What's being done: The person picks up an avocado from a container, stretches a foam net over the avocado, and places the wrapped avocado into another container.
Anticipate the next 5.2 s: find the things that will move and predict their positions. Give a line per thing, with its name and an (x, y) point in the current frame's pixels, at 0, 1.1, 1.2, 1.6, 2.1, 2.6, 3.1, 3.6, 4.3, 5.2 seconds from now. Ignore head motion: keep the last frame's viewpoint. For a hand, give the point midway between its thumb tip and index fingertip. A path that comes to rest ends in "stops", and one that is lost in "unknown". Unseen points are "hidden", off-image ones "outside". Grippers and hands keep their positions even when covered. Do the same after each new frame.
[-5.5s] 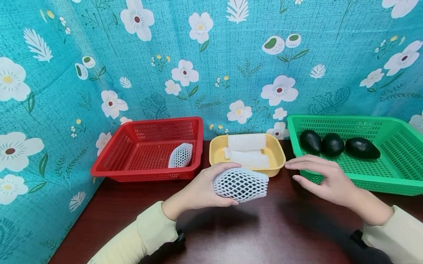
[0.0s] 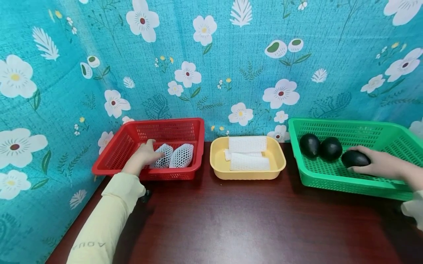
dark avocado: hidden (343, 153) (341, 154) (328, 161) (309, 172) (292, 184) (278, 193) (267, 201) (257, 210) (253, 210)
left hand: (162, 147) (172, 143) (173, 143) (179, 143) (187, 146) (199, 148) (209, 148) (220, 148) (234, 148) (245, 155)

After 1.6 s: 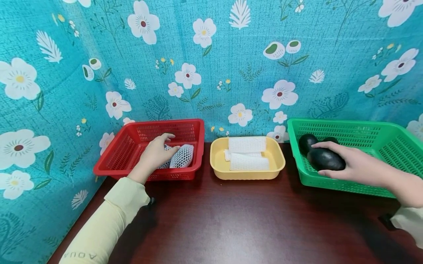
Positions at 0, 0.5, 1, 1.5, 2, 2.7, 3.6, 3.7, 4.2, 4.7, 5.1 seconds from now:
dark avocado: (327, 160) (308, 171) (291, 182) (277, 191) (266, 200) (257, 209) stops
left hand: (180, 143) (187, 146) (199, 148) (209, 148) (220, 148) (234, 148) (244, 155) (245, 157) (244, 161) (242, 161) (242, 157)
right hand: (320, 160) (301, 172) (285, 184) (272, 194) (262, 202) (254, 208) (250, 209) (250, 209) (253, 208) stops

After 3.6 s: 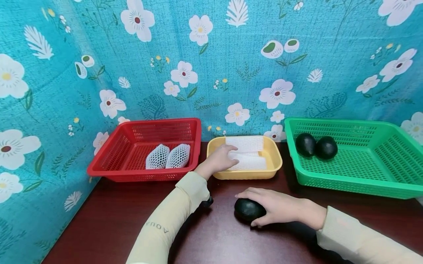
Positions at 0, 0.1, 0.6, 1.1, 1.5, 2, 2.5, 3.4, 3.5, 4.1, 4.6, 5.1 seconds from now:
white foam net sleeve: (247, 162) (247, 162) (247, 162) (247, 161) (248, 158) (252, 156) (249, 153) (245, 157) (245, 158) (241, 164) (242, 169) (236, 177)
left hand: (242, 155) (242, 156) (241, 161) (239, 161) (239, 157) (243, 155) (239, 154) (234, 160) (234, 161) (230, 167) (233, 173) (240, 175)
right hand: (247, 210) (247, 210) (250, 209) (251, 209) (250, 209) (250, 206) (255, 190) (272, 162) (273, 160) (268, 164) (263, 173) (252, 177)

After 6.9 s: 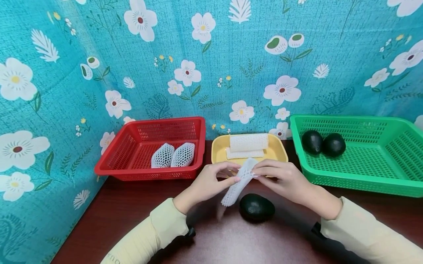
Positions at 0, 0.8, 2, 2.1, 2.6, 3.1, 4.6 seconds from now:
left hand: (243, 174) (237, 175) (234, 176) (232, 175) (238, 177) (231, 175) (237, 179)
right hand: (257, 178) (258, 182) (263, 191) (264, 192) (257, 189) (259, 194) (246, 180)

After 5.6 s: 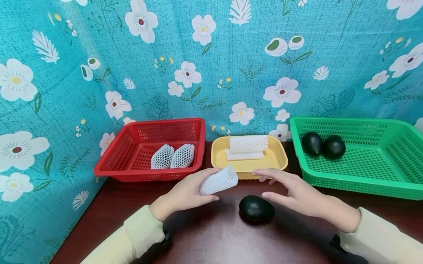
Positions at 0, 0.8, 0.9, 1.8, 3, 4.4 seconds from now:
dark avocado: (256, 209) (256, 209) (256, 209) (257, 209) (261, 190) (254, 191)
white foam net sleeve: (219, 180) (214, 187) (215, 187) (217, 190) (225, 192) (232, 190)
left hand: (223, 185) (219, 190) (218, 191) (219, 194) (227, 195) (236, 191)
right hand: (262, 184) (258, 207) (257, 208) (257, 209) (260, 190) (256, 192)

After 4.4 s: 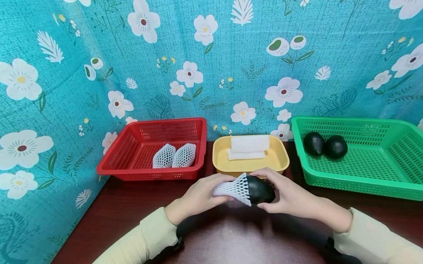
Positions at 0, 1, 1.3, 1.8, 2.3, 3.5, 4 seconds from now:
dark avocado: (256, 190) (251, 189) (246, 191) (243, 192) (241, 191) stops
left hand: (237, 191) (240, 190) (242, 192) (246, 194) (240, 190) stops

